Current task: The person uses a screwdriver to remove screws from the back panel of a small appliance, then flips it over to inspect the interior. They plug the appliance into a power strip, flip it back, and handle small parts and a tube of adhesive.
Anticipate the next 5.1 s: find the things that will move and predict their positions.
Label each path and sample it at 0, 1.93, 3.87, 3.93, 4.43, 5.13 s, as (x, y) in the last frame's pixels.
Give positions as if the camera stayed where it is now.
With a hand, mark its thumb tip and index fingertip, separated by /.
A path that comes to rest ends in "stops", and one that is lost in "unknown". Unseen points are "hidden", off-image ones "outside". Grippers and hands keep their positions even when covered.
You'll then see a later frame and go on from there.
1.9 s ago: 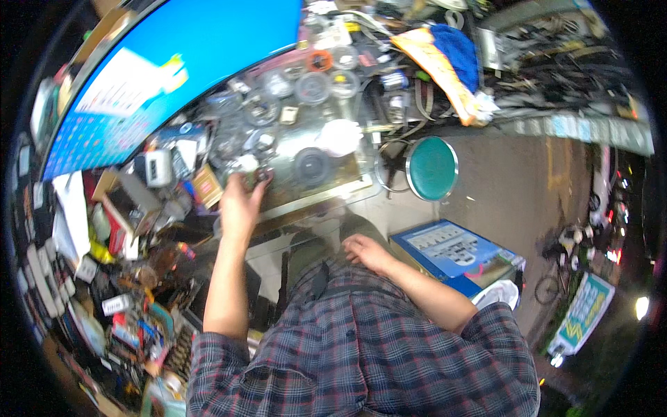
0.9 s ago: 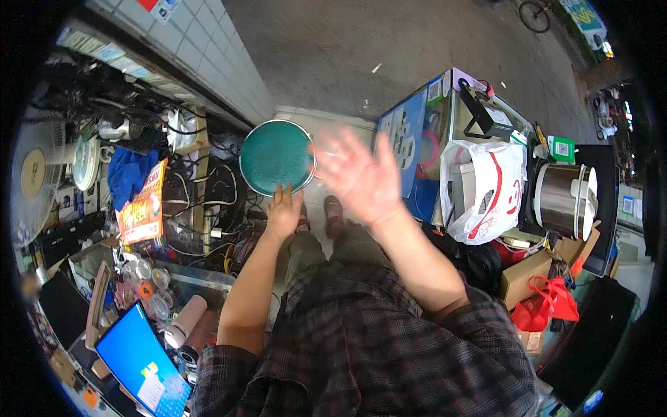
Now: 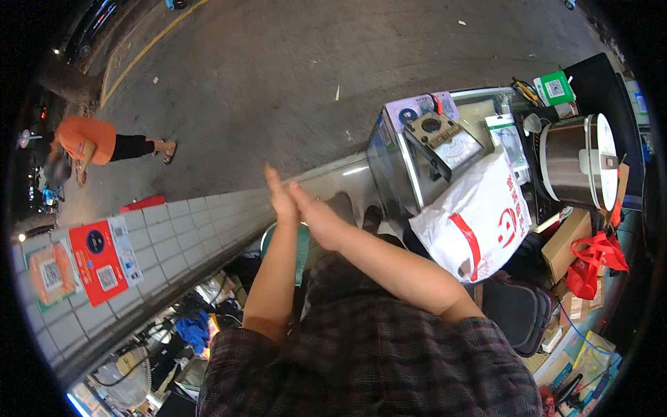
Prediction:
left hand: (274, 173)/(280, 163) (188, 159)/(198, 162) (120, 158)/(125, 157) (121, 153)/(126, 152) (105, 199)/(109, 199) (97, 259)/(96, 258)
right hand: (294, 186)/(282, 190) (189, 48)/(193, 47) (94, 120)/(96, 120) (92, 127)/(94, 126) (95, 144)/(97, 142) (91, 201)/(93, 200)

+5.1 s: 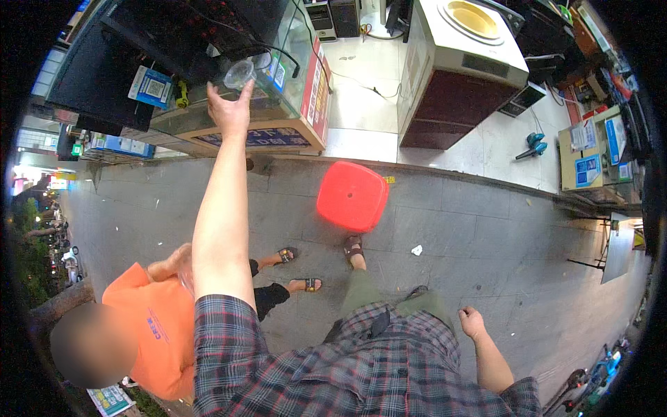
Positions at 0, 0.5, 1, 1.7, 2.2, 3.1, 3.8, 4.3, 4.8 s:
small clear plastic cup: (240, 75) (256, 84) (437, 168) (505, 175) (488, 176) (496, 192) (473, 192) (406, 192) (302, 221)
round clear plastic lid: (239, 72) (256, 80) (441, 163) (508, 172) (490, 172) (524, 157) (486, 172) (457, 183) (277, 105)
left hand: (253, 84)/(210, 85) (278, 91)/(240, 79) (445, 197)/(427, 156) (500, 204)/(489, 163) (481, 202)/(474, 166) (487, 218)/(479, 176) (466, 213)/(452, 175) (418, 217)/(396, 179) (333, 235)/(301, 212)
right hand: (462, 310)/(464, 310) (445, 231)/(445, 229) (447, 202)/(435, 167) (505, 207)/(510, 189) (487, 198)/(495, 190) (521, 161)/(523, 167) (485, 211)/(480, 194) (456, 161)/(451, 167) (284, 98)/(292, 91)

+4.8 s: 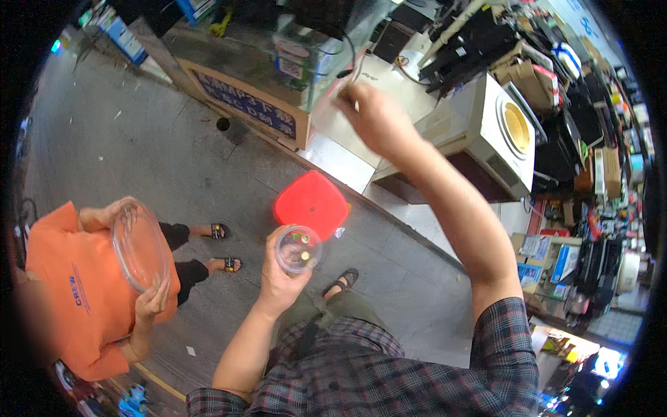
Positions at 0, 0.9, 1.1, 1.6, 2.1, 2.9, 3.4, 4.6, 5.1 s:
small clear plastic cup: (298, 249) (287, 222) (299, 225) (311, 227) (311, 205) (255, 33) (265, 32) stops
round clear plastic lid: (329, 108) hidden hidden (294, 46) stops
left hand: (311, 265)/(289, 229) (304, 236)/(282, 199) (315, 239)/(298, 204) (323, 246)/(310, 204) (320, 221)/(308, 185) (268, 48)/(233, 26) (290, 298)/(276, 287) (274, 328)/(275, 327) (265, 329)/(264, 325)
right hand: (338, 105)/(347, 101) (298, 219)/(294, 213) (312, 223)/(313, 218) (326, 225)/(328, 222) (331, 214)/(328, 201) (341, 280)/(337, 279) (189, 246)/(193, 252) (160, 242)/(162, 239) (146, 262)/(138, 248)

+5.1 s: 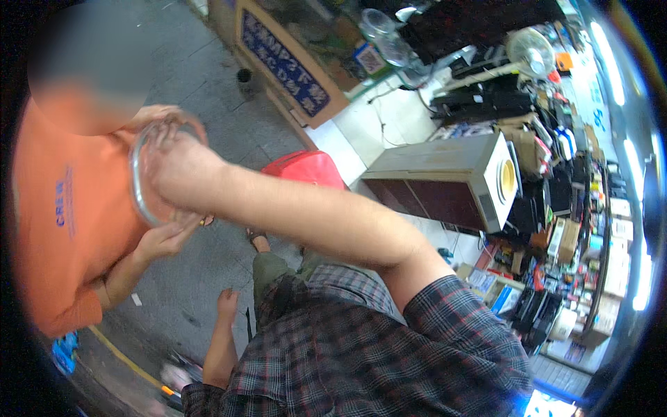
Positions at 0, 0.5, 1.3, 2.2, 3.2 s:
beige and maroon water dispenser: (448, 182) (448, 182) (448, 182) (464, 179) (484, 184)
left hand: (236, 293)/(232, 289) (233, 278)/(225, 273) (476, 190)/(454, 170) (471, 152)/(458, 146) (502, 201)/(496, 203)
right hand: (174, 190)/(167, 171) (380, 249)/(378, 251) (479, 239)/(474, 237) (506, 192)/(501, 187) (476, 231)/(472, 228)

